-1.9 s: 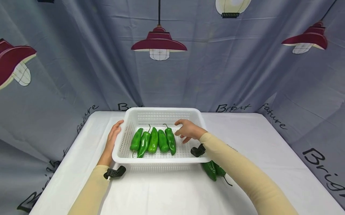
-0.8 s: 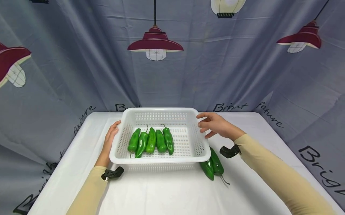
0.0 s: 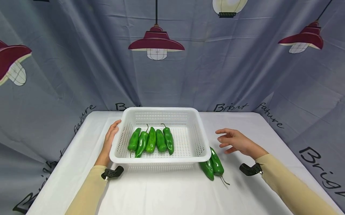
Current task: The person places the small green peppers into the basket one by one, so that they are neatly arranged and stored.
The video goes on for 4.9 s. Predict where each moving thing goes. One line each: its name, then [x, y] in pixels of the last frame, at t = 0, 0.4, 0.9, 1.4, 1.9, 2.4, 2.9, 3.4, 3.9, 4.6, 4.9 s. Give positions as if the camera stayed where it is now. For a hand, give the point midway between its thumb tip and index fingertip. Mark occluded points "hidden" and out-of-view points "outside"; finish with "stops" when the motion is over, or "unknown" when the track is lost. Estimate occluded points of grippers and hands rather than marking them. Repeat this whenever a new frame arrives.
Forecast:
green pepper: [216, 162] [216, 162] [216, 162] [216, 163] [214, 164] [217, 163] [218, 162] [218, 161] [219, 153] [212, 127] [204, 124]
right hand: [220, 136] [221, 146] [216, 152] [213, 155] [211, 155] [216, 153] [215, 154] [216, 157] [218, 149] [211, 122] [203, 118]

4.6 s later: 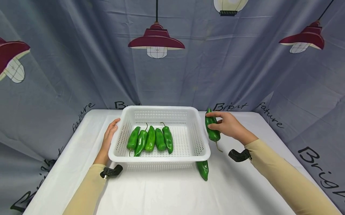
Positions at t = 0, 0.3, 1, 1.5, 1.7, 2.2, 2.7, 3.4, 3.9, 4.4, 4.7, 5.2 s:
green pepper: [212, 126] [204, 123] [183, 125] [178, 127] [178, 129] [177, 133] [177, 135] stops
right hand: [211, 121] [202, 118] [181, 121] [177, 123] [176, 124] [176, 127] [175, 129] [175, 131] [174, 132] [175, 128] [178, 126] [197, 117]

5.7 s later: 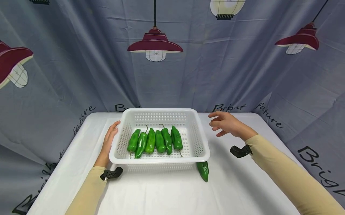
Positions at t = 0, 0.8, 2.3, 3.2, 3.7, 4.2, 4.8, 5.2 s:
green pepper: [202, 167] [202, 167] [202, 167] [202, 168] [201, 168] [204, 166] [207, 164] [208, 161]
right hand: [212, 121] [217, 136] [205, 154] [203, 157] [202, 159] [204, 156] [208, 153] [211, 152]

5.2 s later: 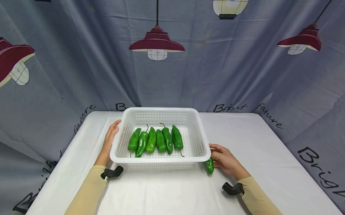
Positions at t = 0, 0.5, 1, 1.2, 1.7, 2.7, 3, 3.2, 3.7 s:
green pepper: [209, 161] [215, 146] [213, 131] [207, 127] [189, 125] [182, 133] [183, 134] [181, 136] [184, 139]
right hand: [211, 152] [221, 141] [218, 125] [212, 120] [193, 119] [184, 126] stops

